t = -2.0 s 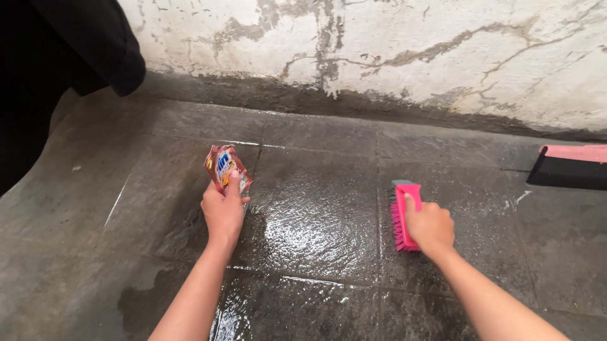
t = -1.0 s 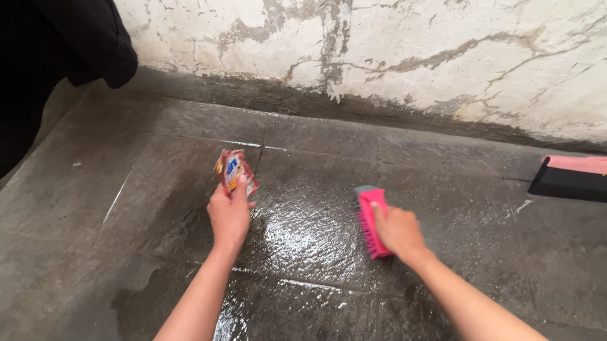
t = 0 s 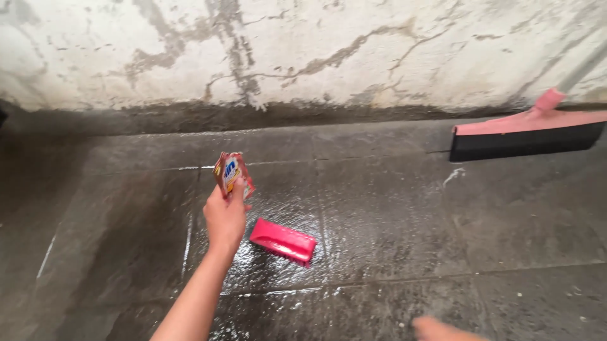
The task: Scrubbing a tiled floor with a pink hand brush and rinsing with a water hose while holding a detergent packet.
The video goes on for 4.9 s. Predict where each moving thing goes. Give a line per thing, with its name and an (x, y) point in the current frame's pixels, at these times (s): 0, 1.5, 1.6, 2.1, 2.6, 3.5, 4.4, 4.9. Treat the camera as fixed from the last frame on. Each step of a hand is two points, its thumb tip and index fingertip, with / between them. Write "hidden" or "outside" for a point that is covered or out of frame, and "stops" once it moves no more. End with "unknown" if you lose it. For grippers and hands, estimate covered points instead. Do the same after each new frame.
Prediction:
red detergent packet: (232, 174) (128, 226) (107, 250) outside outside outside outside outside
green water hose: hidden (417, 154) (401, 142) (343, 147) (332, 167) (265, 204) (251, 168) (318, 203)
left hand: (239, 179)/(243, 181) (138, 234)/(143, 230) (116, 261)/(122, 252) outside outside outside outside outside
right hand: outside (431, 144)/(427, 143) (414, 139)/(413, 139) (353, 143)/(353, 142) (340, 159)/(339, 158) (275, 197)/(274, 194) (261, 171)/(262, 160) (249, 178)/(222, 168)

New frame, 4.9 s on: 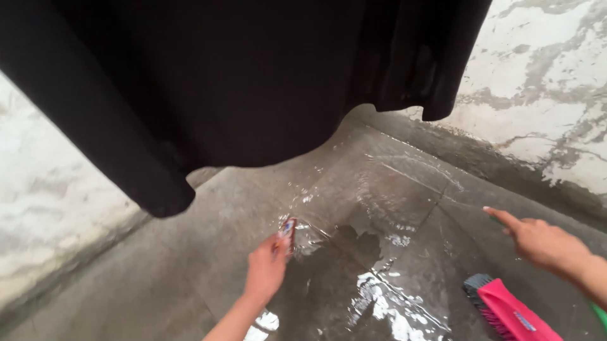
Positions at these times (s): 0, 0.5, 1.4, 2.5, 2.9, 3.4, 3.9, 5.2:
red detergent packet: (286, 234) (281, 222) (253, 226) (248, 228) (242, 234) (238, 233) (234, 235) (210, 265)
green water hose: (600, 314) (503, 181) (391, 179) (407, 176) (381, 185) (367, 203) (386, 182) (358, 242)
left hand: (284, 239)/(286, 245) (278, 225)/(279, 240) (251, 230)/(258, 237) (245, 233)/(252, 246) (240, 239)/(248, 248) (236, 239)/(245, 241) (233, 241)/(240, 249) (210, 271)/(216, 283)
right hand: (516, 233)/(489, 207) (509, 190)/(499, 181) (393, 183)/(386, 181) (410, 182)/(404, 175) (387, 188)/(378, 186) (375, 205)/(366, 203) (393, 189)/(385, 180) (369, 246)/(353, 238)

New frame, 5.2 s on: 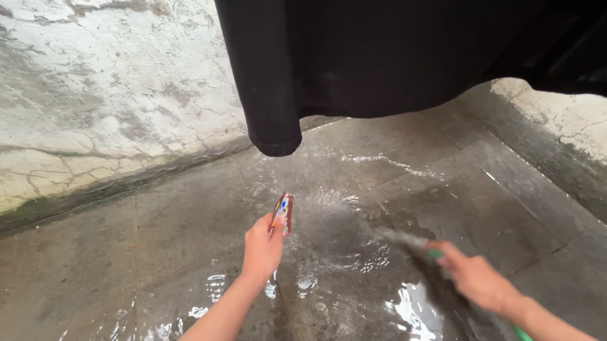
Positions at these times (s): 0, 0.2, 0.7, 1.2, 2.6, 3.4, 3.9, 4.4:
red detergent packet: (282, 213) (282, 211) (287, 207) (283, 210) (287, 214) (411, 210) (465, 217) (473, 205)
green water hose: (434, 254) (499, 239) (436, 311) (512, 227) (326, 306) hidden hidden hidden
left hand: (281, 219)/(282, 231) (278, 217)/(276, 233) (283, 214)/(282, 231) (279, 216)/(276, 234) (284, 220)/(287, 233) (414, 239)/(410, 225) (439, 231)/(443, 232) (462, 209)/(449, 216)
right hand: (447, 263)/(429, 247) (510, 257)/(492, 231) outside/(427, 299) (516, 244)/(509, 221) (339, 308)/(341, 301) unknown

